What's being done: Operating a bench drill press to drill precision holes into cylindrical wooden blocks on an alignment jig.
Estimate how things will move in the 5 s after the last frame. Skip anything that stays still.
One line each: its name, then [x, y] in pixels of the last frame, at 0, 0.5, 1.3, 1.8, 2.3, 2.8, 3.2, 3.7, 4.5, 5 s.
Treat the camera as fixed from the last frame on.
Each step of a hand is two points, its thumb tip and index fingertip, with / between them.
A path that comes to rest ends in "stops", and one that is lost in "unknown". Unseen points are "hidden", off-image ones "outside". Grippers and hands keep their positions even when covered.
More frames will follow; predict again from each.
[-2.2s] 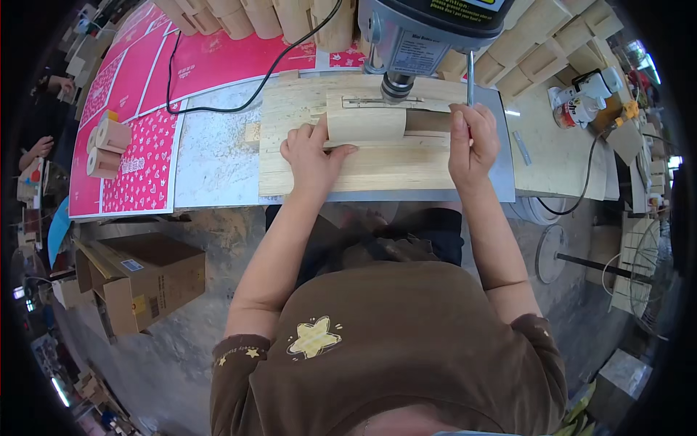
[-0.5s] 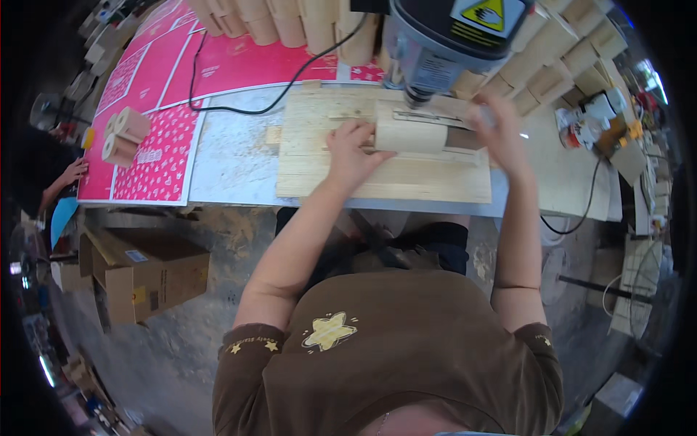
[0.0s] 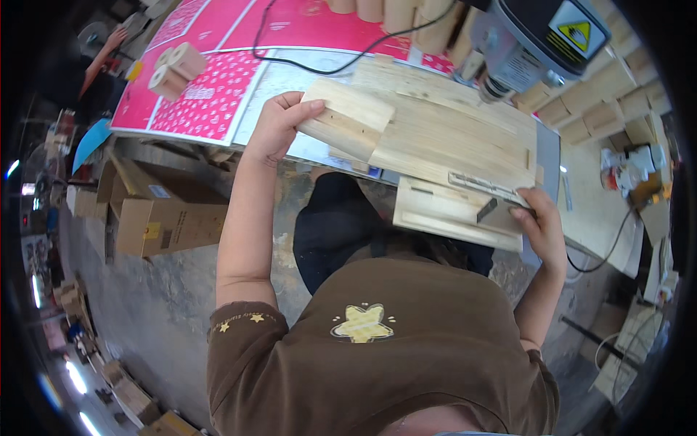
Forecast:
slotted wooden cylinder: [346, 118] [263, 107] [174, 83] stops
slotted wooden cylinder: hidden hidden outside outside outside [382, 94] [412, 142] [457, 148] [442, 118] [441, 119]
wooden alignment jig with metal guide: [463, 210] [457, 201] [469, 179] [465, 178] [460, 180] [468, 170] [473, 168] [492, 167] [483, 137] [481, 138]
left hand: [321, 103]/[324, 101] [228, 101]/[244, 102] [172, 77]/[156, 82] outside outside [354, 122]/[378, 61] [380, 161]/[412, 116] [438, 174]/[441, 122] [416, 143]/[413, 108] [416, 142]/[413, 109]
right hand: [516, 208]/[519, 192] [506, 189]/[506, 182] [515, 189]/[520, 179] [512, 191]/[519, 182] [505, 195]/[512, 183] [512, 183]/[515, 162] [510, 170]/[510, 153] [507, 169]/[508, 149] [564, 101]/[577, 89] [592, 95]/[586, 94]

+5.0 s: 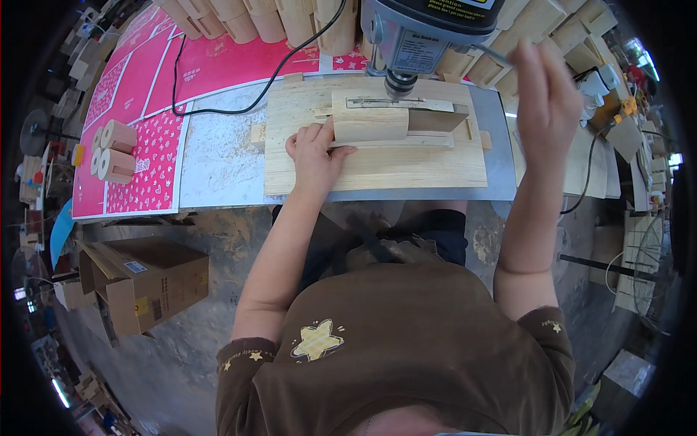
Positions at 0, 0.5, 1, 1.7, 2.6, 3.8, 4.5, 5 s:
slotted wooden cylinder: [370, 118] [371, 118] [388, 118] [401, 116] [306, 146] [374, 119] stops
wooden alignment jig with metal guide: [416, 124] [417, 125] [434, 123] [446, 124] [412, 146] [419, 124] stops
metal drill press feed lever: [495, 56] [482, 74] [492, 37] hidden hidden hidden [486, 61] [495, 64]
left hand: [351, 150]/[338, 117] [352, 151]/[339, 118] [371, 149]/[359, 116] [376, 149]/[363, 116] [289, 154]/[281, 160] [357, 151]/[337, 115] stops
right hand: [520, 48]/[514, 47] [483, 101]/[480, 97] [517, 21]/[512, 31] outside [453, 139]/[456, 122] [434, 119]/[433, 92] [506, 78]/[500, 78] [514, 67]/[504, 67]

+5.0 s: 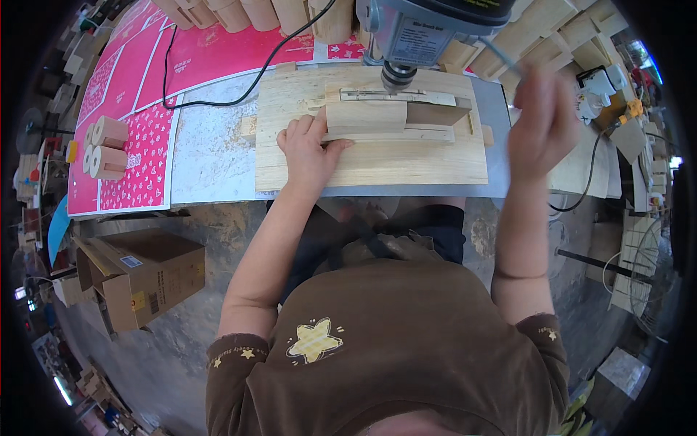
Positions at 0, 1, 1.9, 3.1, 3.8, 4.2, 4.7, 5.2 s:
slotted wooden cylinder: [366, 110] [396, 109] [303, 132] [379, 132] [369, 108] [369, 109] [370, 108] [399, 110]
wooden alignment jig with metal guide: [415, 117] [443, 118] [427, 147] [428, 140] [418, 116] [419, 118] [420, 117] [446, 120]
left hand: [347, 145]/[330, 109] [373, 141]/[358, 107] [284, 149]/[276, 139] [356, 153]/[336, 130] [351, 143]/[332, 107] [350, 142]/[331, 109] [353, 143]/[334, 107] [377, 141]/[358, 107]
right hand: [523, 62]/[512, 61] [497, 89]/[496, 84] [474, 151]/[474, 134] [447, 138]/[449, 117] outside [520, 72]/[510, 74] [535, 48]/[522, 46] [522, 73]/[511, 72]

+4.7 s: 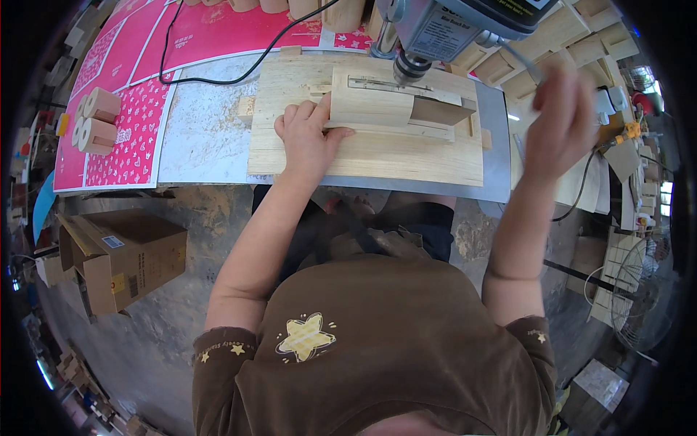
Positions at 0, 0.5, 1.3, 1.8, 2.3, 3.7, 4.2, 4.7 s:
slotted wooden cylinder: [372, 100] [401, 106] [399, 104] [340, 105] [129, 121] [70, 105] stops
slotted wooden cylinder: hidden hidden hidden hidden hidden outside outside [179, 6]
slotted wooden cylinder: hidden hidden hidden hidden hidden outside outside [208, 37]
wooden alignment jig with metal guide: [421, 114] [448, 120] [446, 119] [416, 135] [393, 148] [412, 170] [391, 179] [390, 161]
left hand: [351, 134]/[336, 95] [376, 133]/[361, 97] [374, 131]/[362, 99] [307, 135]/[299, 101] [126, 130]/[107, 121] [130, 25]/[107, 24] outside [207, 34]/[188, 17]
right hand: [550, 61]/[536, 57] [535, 83]/[522, 80] outside [461, 147]/[462, 128] [457, 157]/[463, 140] [445, 179]/[462, 157] [428, 181]/[446, 161] [426, 174]/[445, 156]

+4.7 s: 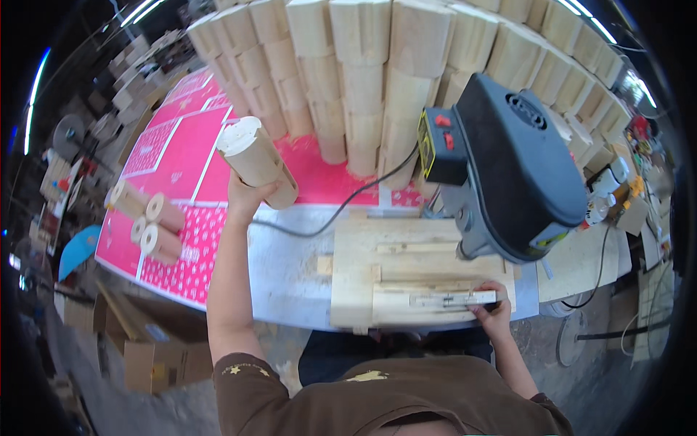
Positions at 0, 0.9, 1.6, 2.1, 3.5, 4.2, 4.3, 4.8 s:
slotted wooden cylinder: [249, 152] [253, 249] [389, 316] [400, 307] [419, 266] [422, 266] [422, 264] [448, 263]
slotted wooden cylinder: [278, 189] [285, 273] stops
wooden alignment jig with metal guide: [438, 302] [436, 289] [454, 291] [454, 294] [456, 265] [453, 266] [454, 263] [478, 263]
left hand: [276, 185]/[254, 159] [282, 259]/[232, 235] [356, 310]/[368, 287] [378, 282]/[377, 272] [406, 287]/[396, 259] [400, 286]/[390, 259] [401, 285]/[391, 258] [424, 285]/[418, 261]
right hand: [467, 308]/[482, 291] [473, 294]/[485, 275] [493, 287]/[499, 271] [490, 286]/[494, 272] [578, 154]/[567, 146] [499, 274]/[501, 271] [498, 271]/[499, 269] [558, 136]/[545, 144]

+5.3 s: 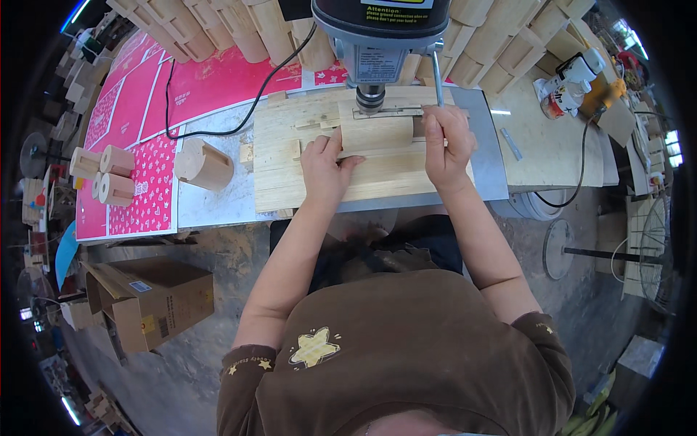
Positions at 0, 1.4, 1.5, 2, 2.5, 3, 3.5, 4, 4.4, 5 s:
slotted wooden cylinder: [376, 126] [287, 173] [295, 169] [340, 160] [368, 123] [352, 126] [350, 129] [350, 128] [379, 125] [377, 126]
wooden alignment jig with metal guide: [417, 131] [393, 159] [391, 161] [392, 159] [411, 127] [397, 129] [397, 131] [397, 130] [424, 128] [422, 129]
metal drill press feed lever: [438, 78] hidden hidden hidden hidden hidden [449, 65] [458, 58] [471, 19] [451, 70]
left hand: [360, 160]/[342, 128] [273, 189]/[261, 190] [276, 170]/[268, 180] [315, 143]/[314, 164] [360, 177]/[334, 136] [339, 164]/[318, 132] [337, 164]/[317, 133] [337, 165]/[318, 133] [357, 161]/[339, 129] [360, 161]/[341, 129]
right hand: [432, 116]/[429, 115] [437, 145]/[437, 129] [433, 147]/[434, 132] [424, 150]/[426, 133] [422, 126]/[424, 104] [477, 33]/[480, 19] [459, 87]/[461, 88] [475, 55]/[466, 55] outside [457, 93]/[455, 89]

